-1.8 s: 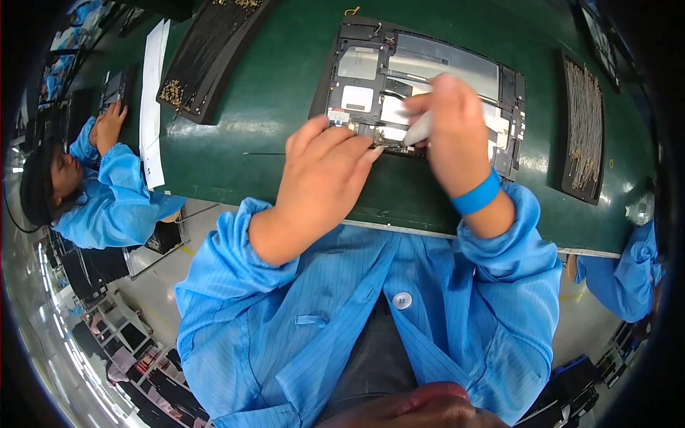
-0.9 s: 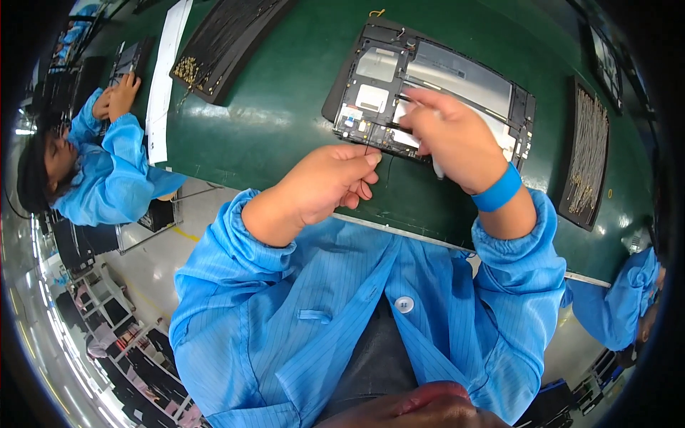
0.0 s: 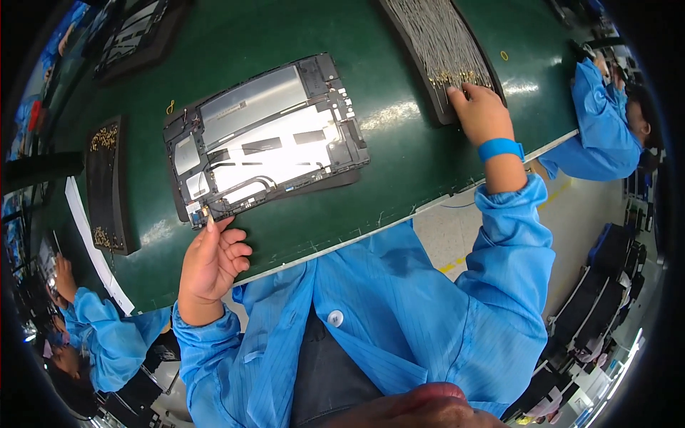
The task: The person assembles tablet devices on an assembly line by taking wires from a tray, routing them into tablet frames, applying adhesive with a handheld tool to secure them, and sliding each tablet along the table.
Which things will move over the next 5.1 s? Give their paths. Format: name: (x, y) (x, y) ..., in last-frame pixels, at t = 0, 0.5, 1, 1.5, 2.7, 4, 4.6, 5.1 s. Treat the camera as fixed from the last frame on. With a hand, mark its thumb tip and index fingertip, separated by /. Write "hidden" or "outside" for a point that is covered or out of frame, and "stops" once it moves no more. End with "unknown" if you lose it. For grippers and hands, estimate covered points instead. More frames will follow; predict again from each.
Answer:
white pen-shaped tool: hidden hidden hidden hidden (338, 163) (401, 211) (260, 38) outside
open tablet frame on foam pad: (265, 139) (265, 139) (265, 139) (265, 139) (265, 139) (269, 141) (182, 35) (182, 35)
thin gray wire: hidden (487, 93) (476, 121) (334, 247) (258, 217) hidden hidden hidden
left hand: (207, 223)/(233, 219) (216, 222)/(234, 219) (214, 220)/(231, 219) (317, 256)/(313, 230) (302, 192)/(301, 181) (188, 188)/(184, 181) (182, 178)/(174, 172) (188, 185)/(175, 177)
right hand: (461, 88)/(468, 87) (493, 105)/(487, 115) (481, 137)/(481, 138) (351, 236)/(347, 234) (358, 135)/(355, 113) (380, 163)/(391, 148) (225, 6)/(244, 11) outside

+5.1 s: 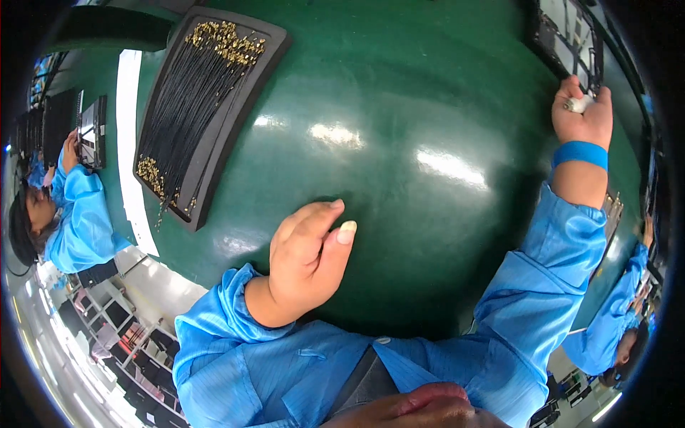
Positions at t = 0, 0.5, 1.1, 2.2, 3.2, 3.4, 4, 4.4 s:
white pen-shaped tool: (579, 104) (568, 104) (380, 333) hidden (417, 355) (405, 354) (430, 336) (423, 334)
open tablet frame on foam pad: (567, 37) (561, 27) (442, 229) (446, 254) stops
thin black wire: hidden hidden hidden (189, 95) (380, 354) (317, 339) (314, 321) (316, 323)
left hand: (347, 231)/(338, 211) (350, 229)/(339, 210) (380, 297)/(403, 258) (183, 106)/(180, 103) (352, 318)/(364, 325) (375, 329)/(386, 328) (377, 301)/(391, 305) (380, 304)/(390, 305)
right hand: (598, 88)/(574, 76) (585, 72)/(571, 77) (358, 344)/(355, 325) (343, 343)/(336, 322) (417, 330)/(400, 316) (402, 330)/(388, 320) (463, 344)/(473, 308) (449, 342)/(462, 310)

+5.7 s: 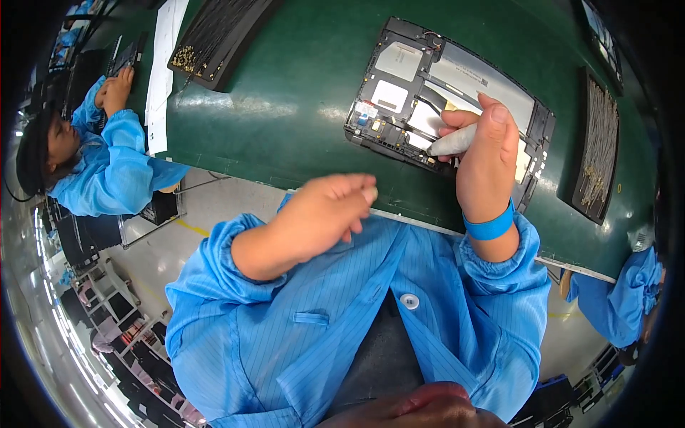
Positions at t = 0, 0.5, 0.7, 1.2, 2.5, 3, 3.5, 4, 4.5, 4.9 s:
white pen-shaped tool: (454, 141) (447, 155) (403, 107) (571, 257) (515, 223) (516, 197) (513, 198) (509, 215) (529, 238) (524, 241)
open tablet frame on foam pad: (452, 107) (452, 107) (452, 107) (452, 107) (452, 107) (452, 107) (452, 107) (452, 107) (452, 107) (455, 123)
thin black wire: (377, 177) (381, 156) (384, 124) (425, 101) (425, 101) (425, 101) (425, 101) (425, 101) hidden hidden
thin gray wire: hidden hidden hidden (597, 207) (434, 153) (431, 151) (433, 152) (443, 134) hidden hidden
left hand: (374, 196)/(372, 187) (388, 171)/(391, 167) (374, 163)/(379, 168) (358, 145)/(369, 162) (449, 188)/(467, 179) (451, 189)/(465, 180) (454, 191)/(465, 184) (449, 192)/(468, 181) (332, 96)/(325, 84) (348, 80)/(344, 76)
right hand: (499, 106)/(471, 96) (440, 98)/(429, 93) (397, 124)/(400, 119) (598, 213)/(589, 215) (553, 194)/(534, 175) (551, 203)/(545, 177) (544, 202)/(540, 179) (490, 187)/(495, 178) (552, 195)/(542, 187) (530, 194)/(509, 204)

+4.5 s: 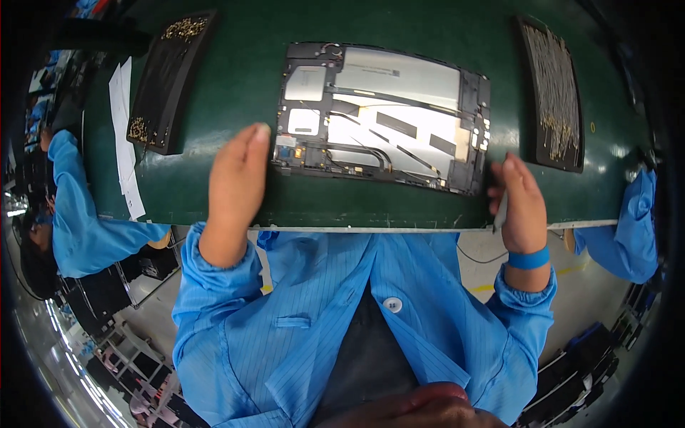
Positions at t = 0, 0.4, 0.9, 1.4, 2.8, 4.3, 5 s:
white pen-shaped tool: (501, 212) (492, 218) (413, 18) outside (358, 250) (363, 207) (394, 189)
open tablet frame on foam pad: (383, 116) (387, 123) outside outside hidden hidden hidden
thin black wire: hidden hidden hidden hidden hidden (161, 84) (265, 156)
left hand: (262, 135)/(255, 124) (272, 116)/(272, 111) (241, 76)/(238, 70) (278, 87)/(272, 75) (243, 50)/(233, 45) (162, 97)/(161, 100) (256, 172)/(252, 155)
right hand: (512, 162)/(504, 156) (485, 169)/(469, 184) outside outside (326, 250)/(317, 240) (329, 170)/(324, 175) (370, 135)/(353, 140)

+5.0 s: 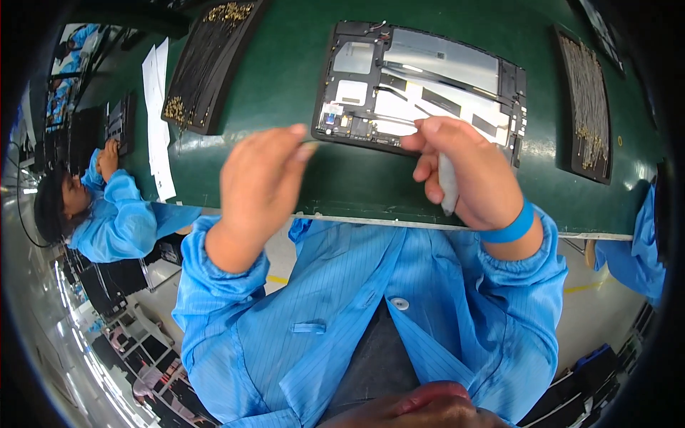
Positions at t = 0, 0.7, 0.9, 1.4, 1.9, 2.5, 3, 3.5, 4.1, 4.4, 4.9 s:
white pen-shaped tool: (447, 182) (439, 143) (431, 130) (413, 130) (415, 115) (422, 115) (423, 126) (400, 88) (446, 136) (468, 164) (499, 210)
thin black wire: (321, 139) (298, 153) (298, 150) (299, 147) (302, 148) (308, 119) (357, 161) (349, 115) (356, 77) stops
thin gray wire: hidden hidden hidden hidden hidden hidden hidden hidden hidden (600, 145) (385, 185)
left hand: (309, 155)/(309, 136) (374, 153)/(383, 138) (375, 152)/(383, 139) (369, 154)/(382, 140) (362, 159)/(361, 157) (311, 116)/(315, 124) (360, 182)/(360, 170) (343, 158)/(351, 159) (314, 148)/(349, 151) (322, 157)/(350, 161) (445, 215)/(453, 197)
right hand: (430, 127)/(408, 132) (469, 92)/(449, 82) (462, 98)/(450, 83) (427, 108)/(424, 100) (430, 74)/(419, 79) (450, 64)/(432, 67) (433, 61)/(419, 64) (397, 92)/(396, 93) (583, 147)/(591, 147) (602, 159)/(601, 163) (475, 210)/(465, 210)

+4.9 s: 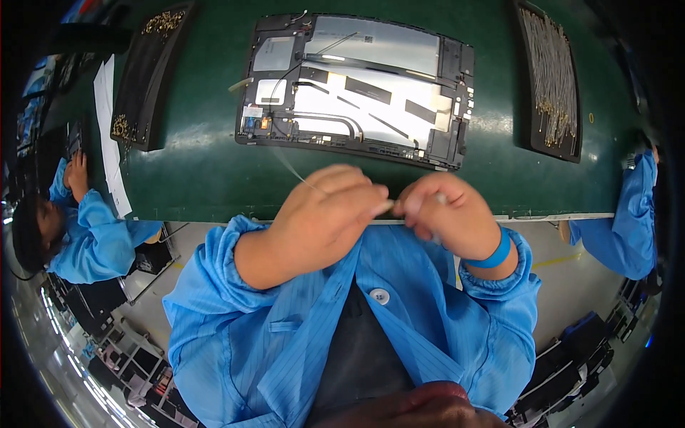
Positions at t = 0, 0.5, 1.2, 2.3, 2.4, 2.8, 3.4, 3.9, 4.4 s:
white pen-shaped tool: (441, 199) (456, 154) (433, 148) (465, 211) (447, 161) outside outside outside (325, 225)
open tablet frame on foam pad: (359, 88) (359, 88) (359, 88) (355, 95) (337, 66) outside outside outside hidden
open tablet frame on foam pad: hidden hidden hidden outside outside outside outside outside (365, 71)
thin gray wire: (310, 184) (329, 143) (327, 150) hidden hidden hidden hidden hidden hidden
left hand: (379, 209)/(385, 190) (378, 158)/(385, 143) (370, 162)/(384, 139) (234, 78)/(253, 99) (213, 66)/(234, 75) (240, 52)/(234, 51) (253, 56)/(248, 54) (255, 56)/(250, 51) (264, 80)/(286, 63)
right hand: (412, 201)/(403, 201) (507, 126)/(481, 103) (456, 140)/(455, 115) (472, 148)/(447, 155) (480, 113)/(441, 108) outside outside outside (311, 240)/(309, 222)

